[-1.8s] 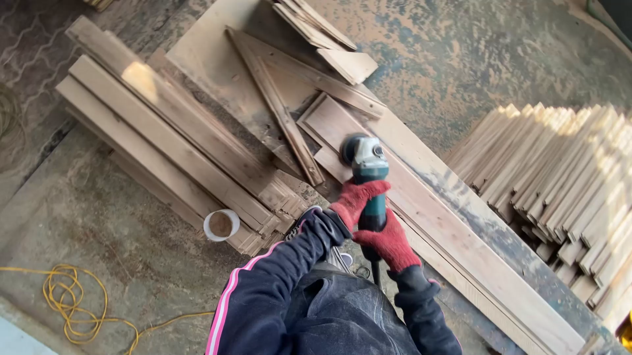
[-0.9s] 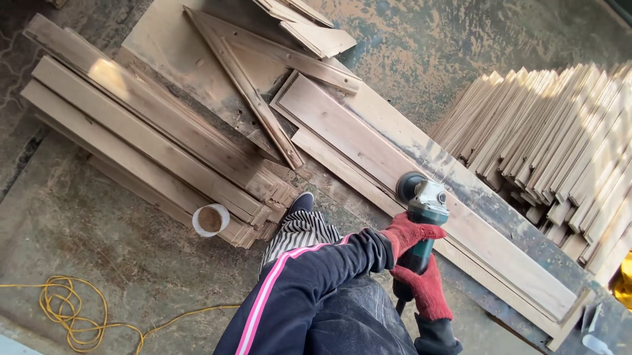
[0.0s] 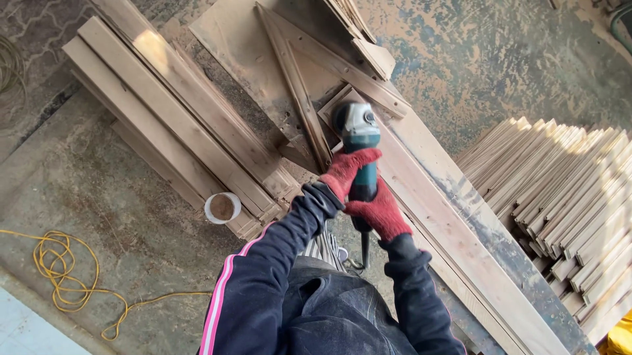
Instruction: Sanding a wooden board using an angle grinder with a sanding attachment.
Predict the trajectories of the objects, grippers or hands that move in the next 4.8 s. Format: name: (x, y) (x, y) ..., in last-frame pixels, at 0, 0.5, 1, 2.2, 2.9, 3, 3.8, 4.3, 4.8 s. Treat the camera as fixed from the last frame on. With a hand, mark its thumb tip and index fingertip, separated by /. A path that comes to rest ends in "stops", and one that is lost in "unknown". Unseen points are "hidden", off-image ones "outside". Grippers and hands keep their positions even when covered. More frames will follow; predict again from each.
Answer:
teal angle grinder with sanding disc: (361, 148) (433, 216) (446, 247) (408, 210) (371, 164) (400, 200) (398, 194) (365, 133) (360, 136)
left hand: (382, 155)/(370, 148) (459, 226)/(439, 214) (460, 262)/(450, 248) (423, 218)/(408, 209) (392, 171)/(380, 166) (419, 210)/(407, 201) (422, 202)/(405, 193) (384, 137)/(371, 137) (378, 156)/(382, 147)
right hand: (330, 210)/(354, 191) (391, 266)/(413, 258) (415, 295)/(424, 278) (389, 254)/(391, 252) (357, 215)/(362, 210) (387, 248)/(385, 243) (382, 241)/(386, 238) (357, 181)/(363, 181) (351, 185)/(358, 184)

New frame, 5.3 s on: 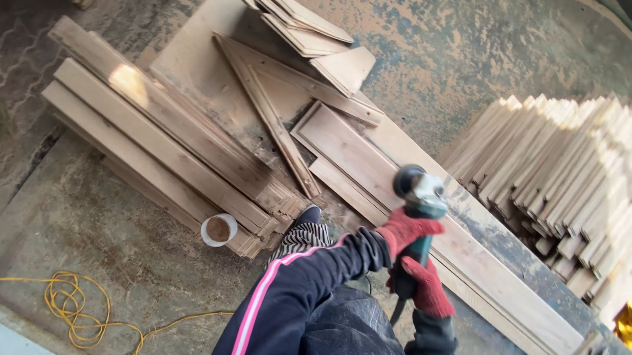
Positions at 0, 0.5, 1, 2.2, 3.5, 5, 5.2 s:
teal angle grinder with sanding disc: (423, 217) (413, 231) (348, 165) (426, 250) (453, 295) (414, 232) (388, 212)
left hand: (438, 228)/(432, 215) (428, 242)/(420, 231) (369, 171)/(357, 164) (441, 268)/(429, 251) (454, 311)/(444, 292) (420, 246)/(412, 232) (397, 224)/(383, 210)
right hand: (407, 263)/(400, 256) (397, 275)/(391, 267) (338, 216)/(345, 213) (404, 288)/(405, 286) (431, 321)/(428, 321) (391, 263)/(393, 260) (369, 249)/(371, 243)

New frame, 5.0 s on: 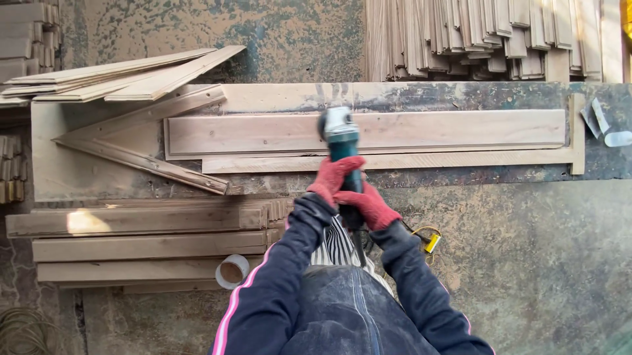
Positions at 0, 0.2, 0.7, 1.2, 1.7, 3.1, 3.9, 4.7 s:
teal angle grinder with sanding disc: (344, 155) (310, 158) (415, 164) (283, 151) (319, 148) (299, 154) (274, 145) (366, 157)
left hand: (363, 161)/(353, 154) (331, 159)/(318, 157) (428, 178)/(413, 168) (302, 150)/(289, 150) (338, 155)/(325, 144) (322, 158)/(305, 151) (295, 148)/(282, 141) (384, 164)/(371, 150)
right hand: (334, 197)/(341, 193) (304, 201)/(317, 193) (388, 204)/(395, 201) (279, 198)/(290, 188) (312, 194)/(321, 191) (289, 203)/(301, 196) (270, 192)/(280, 189) (353, 206)/(358, 203)

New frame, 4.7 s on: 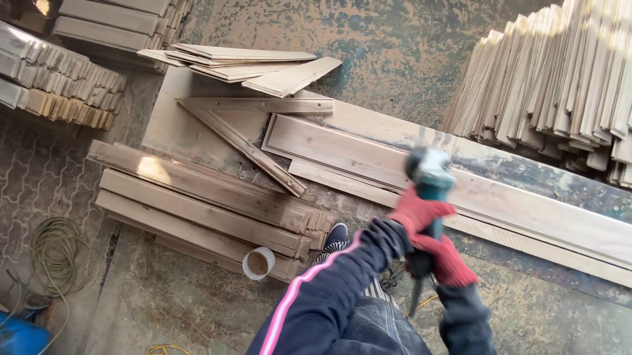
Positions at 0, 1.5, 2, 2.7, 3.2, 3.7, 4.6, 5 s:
teal angle grinder with sanding disc: (432, 195) (291, 154) (325, 165) (335, 167) (282, 150) (371, 183) (369, 171) (510, 253)
left hand: (449, 207)/(434, 189) (311, 150)/(302, 151) (338, 170)/(327, 167) (355, 168)/(340, 164) (301, 144)/(288, 146) (383, 193)/(369, 182) (389, 181)/(371, 169) (526, 276)/(503, 251)
right hand: (410, 241)/(412, 239) (298, 204)/(308, 199) (332, 215)/(335, 216) (335, 221)/(343, 220) (287, 196)/(297, 194) (376, 235)/(376, 237) (358, 227)/(367, 223) (478, 291)/(463, 288)

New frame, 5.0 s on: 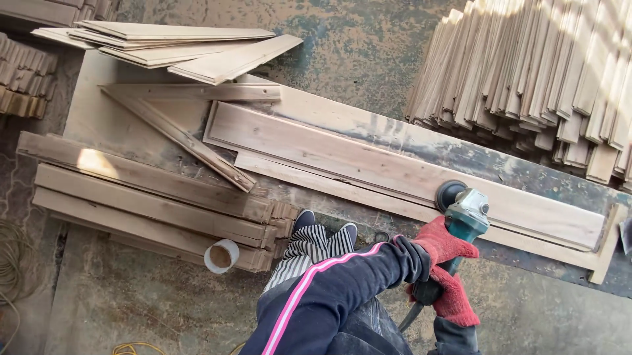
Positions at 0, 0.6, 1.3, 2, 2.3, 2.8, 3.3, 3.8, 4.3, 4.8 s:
teal angle grinder with sanding disc: (461, 233) (319, 172) (309, 169) (367, 185) (331, 185) (388, 202) (430, 214) (339, 190) (427, 209) (344, 182)
left hand: (473, 255)/(455, 231) (342, 183)/(328, 169) (325, 179)/(319, 169) (372, 180)/(369, 183) (358, 196)/(340, 184) (410, 217)/(389, 197) (450, 236)/(427, 211) (365, 194)/(339, 182) (440, 226)/(419, 204) (362, 188)/(341, 175)
right hand: (432, 270)/(419, 267) (303, 227)/(309, 222) (300, 229)/(306, 215) (361, 219)/(360, 217) (323, 230)/(328, 217) (370, 241)/(372, 231) (405, 253)/(405, 243) (340, 240)/(342, 227) (406, 249)/(408, 240) (341, 228)/(345, 218)

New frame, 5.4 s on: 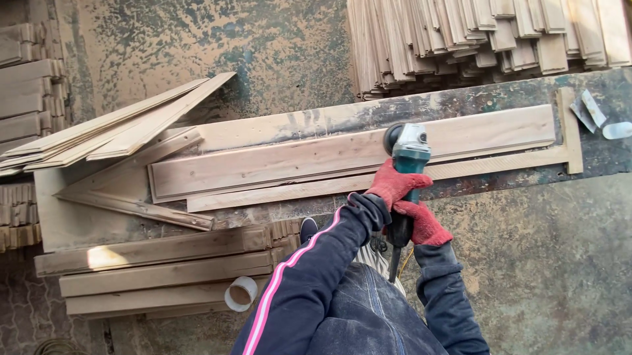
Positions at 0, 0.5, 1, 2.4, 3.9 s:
teal angle grinder with sanding disc: (408, 169) (291, 183) (392, 167) (374, 182) (390, 191)
left hand: (428, 183)/(409, 168) (319, 182)/(300, 179) (418, 176)/(397, 164) (399, 188)/(375, 178) (416, 198)/(392, 187)
right hand: (392, 206)/(393, 200) (294, 226)/(299, 215) (381, 209)/(382, 199) (375, 224)/(375, 214) (383, 231)/(386, 225)

